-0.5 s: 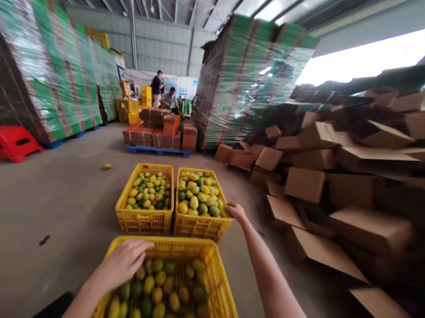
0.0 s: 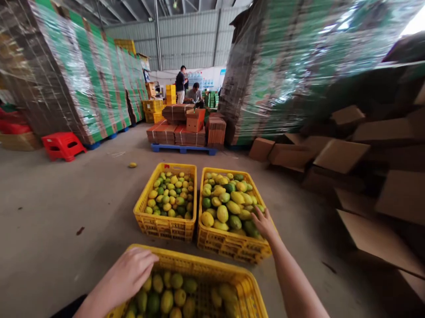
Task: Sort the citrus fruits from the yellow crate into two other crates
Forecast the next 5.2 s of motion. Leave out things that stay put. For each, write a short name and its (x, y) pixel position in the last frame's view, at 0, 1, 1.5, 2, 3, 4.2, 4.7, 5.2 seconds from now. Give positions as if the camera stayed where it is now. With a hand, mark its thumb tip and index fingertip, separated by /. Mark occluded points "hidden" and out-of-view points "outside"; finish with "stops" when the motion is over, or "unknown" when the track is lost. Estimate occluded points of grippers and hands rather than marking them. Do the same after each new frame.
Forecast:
round yellow lemon: hidden hidden hidden hidden outside (135, 279) (143, 284) outside
left hand: (149, 263)/(157, 265) (131, 309)/(140, 288) outside unknown
right hand: (251, 215)/(251, 209) (215, 248)/(216, 234) outside outside outside outside/(198, 297) outside/(204, 305) outside

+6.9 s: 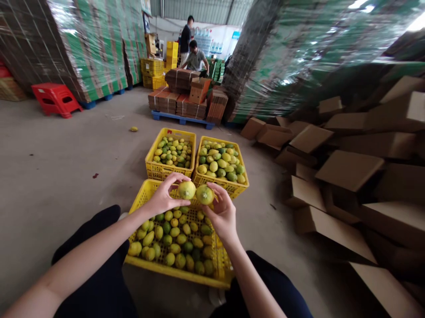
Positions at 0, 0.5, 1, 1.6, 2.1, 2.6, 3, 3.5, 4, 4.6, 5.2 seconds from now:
large oval yellow lemon: (205, 194) (199, 198) (204, 197) (204, 199) (204, 198) (206, 199) (211, 204) (208, 207) (198, 211) (199, 209) (207, 199)
left hand: (191, 202)/(190, 182) (180, 178)/(188, 195) (180, 176)/(189, 194) (180, 177)/(187, 188) (186, 189)/(185, 179) (190, 198)/(189, 182) (192, 201)/(192, 184) (184, 196)/(194, 187) (179, 190)/(192, 181) (181, 187)/(190, 178) (194, 202)/(192, 183)
right hand: (201, 202)/(209, 186) (202, 197)/(198, 192) (203, 199)/(204, 188) (205, 201)/(207, 193) (200, 202)/(208, 190) (202, 199)/(205, 189) (211, 194)/(208, 192) (200, 202)/(203, 183) (193, 211)/(188, 188) (197, 207)/(199, 180) (196, 199)/(201, 187)

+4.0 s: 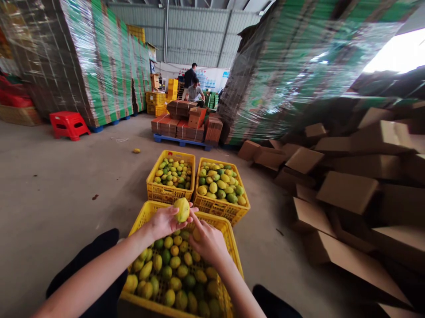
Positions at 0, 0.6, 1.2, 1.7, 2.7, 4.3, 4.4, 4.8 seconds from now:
round yellow lemon: (181, 209) (181, 207) (185, 211) (187, 212) (166, 207) (155, 196) stops
large oval yellow lemon: (198, 234) (200, 232) (206, 220) (205, 220) (214, 223) (177, 247) (181, 199) hidden
left hand: (180, 210)/(192, 202) (181, 208)/(190, 199) (194, 224)/(192, 204) (191, 222)/(191, 202) (168, 193)/(170, 194) (154, 187)/(153, 184) stops
right hand: (193, 235)/(188, 209) (197, 230)/(198, 201) (196, 221)/(200, 208) (201, 220)/(204, 209) (219, 212)/(213, 212) (185, 210)/(183, 210) (188, 188)/(183, 190) (189, 212)/(191, 212)

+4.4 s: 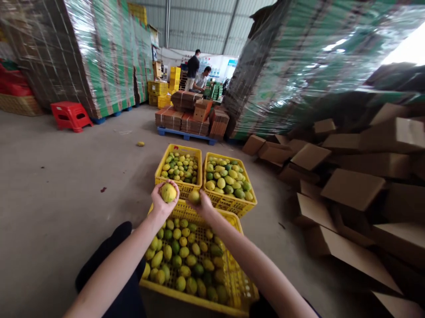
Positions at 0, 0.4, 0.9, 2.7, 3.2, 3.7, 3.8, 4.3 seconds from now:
round yellow lemon: (168, 193) (168, 195) (186, 218) hidden hidden hidden hidden hidden
oval yellow-green lemon: hidden hidden hidden hidden (204, 244) (272, 261) (300, 275) (323, 280)
left hand: (166, 185)/(166, 182) (166, 187)/(166, 182) (184, 214)/(186, 210) (161, 235)/(159, 235) (183, 239)/(181, 232) (191, 251)/(188, 244) (194, 258)/(192, 251) (207, 256)/(204, 250)
right hand: (202, 186)/(196, 188) (201, 210)/(204, 209) (231, 201)/(234, 200) (213, 253)/(215, 260) (206, 243)/(204, 243) (264, 246)/(263, 243) (290, 255)/(288, 250) (315, 265)/(312, 260)

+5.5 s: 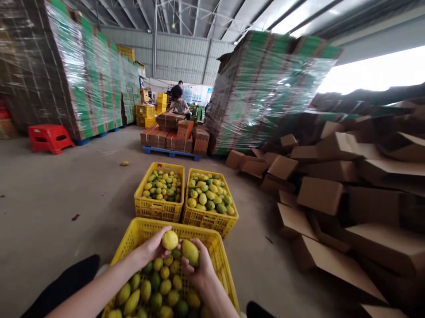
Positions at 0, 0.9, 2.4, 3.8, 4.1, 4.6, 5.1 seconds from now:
oval yellow-green lemon: (190, 252) (205, 246) (194, 225) (194, 237) (191, 237) (187, 239) (189, 241)
small bright yellow lemon: (170, 240) (164, 219) (170, 220) (154, 220) (163, 222) (159, 222) (163, 234)
left hand: (171, 225)/(176, 244) (162, 208)/(167, 220) (176, 230)/(174, 219) (155, 210)/(162, 214) (163, 213)/(167, 214) (160, 212)/(163, 214) (164, 217)/(168, 219)
right hand: (190, 238)/(184, 241) (201, 231)/(203, 233) (188, 233)/(191, 216) (195, 221)/(190, 226) (198, 219)/(188, 222) (186, 230)/(185, 233) (190, 225)/(184, 225)

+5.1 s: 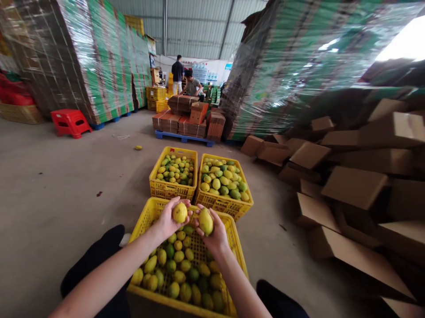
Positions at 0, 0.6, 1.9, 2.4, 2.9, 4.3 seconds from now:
oval yellow-green lemon: (206, 222) (206, 224) (206, 212) (205, 210) (209, 210) (213, 225)
small bright yellow lemon: (180, 213) (175, 208) (188, 206) (190, 208) (186, 200) (192, 287)
left hand: (181, 198)/(185, 200) (175, 196)/(175, 199) (193, 217)/(192, 202) (193, 218)/(193, 202) (181, 198)/(188, 193) (197, 303)/(194, 287)
right hand: (208, 207)/(202, 207) (205, 208)/(202, 210) (202, 215)/(205, 208) (201, 215)/(204, 206) (213, 204)/(208, 204) (215, 215)/(211, 216)

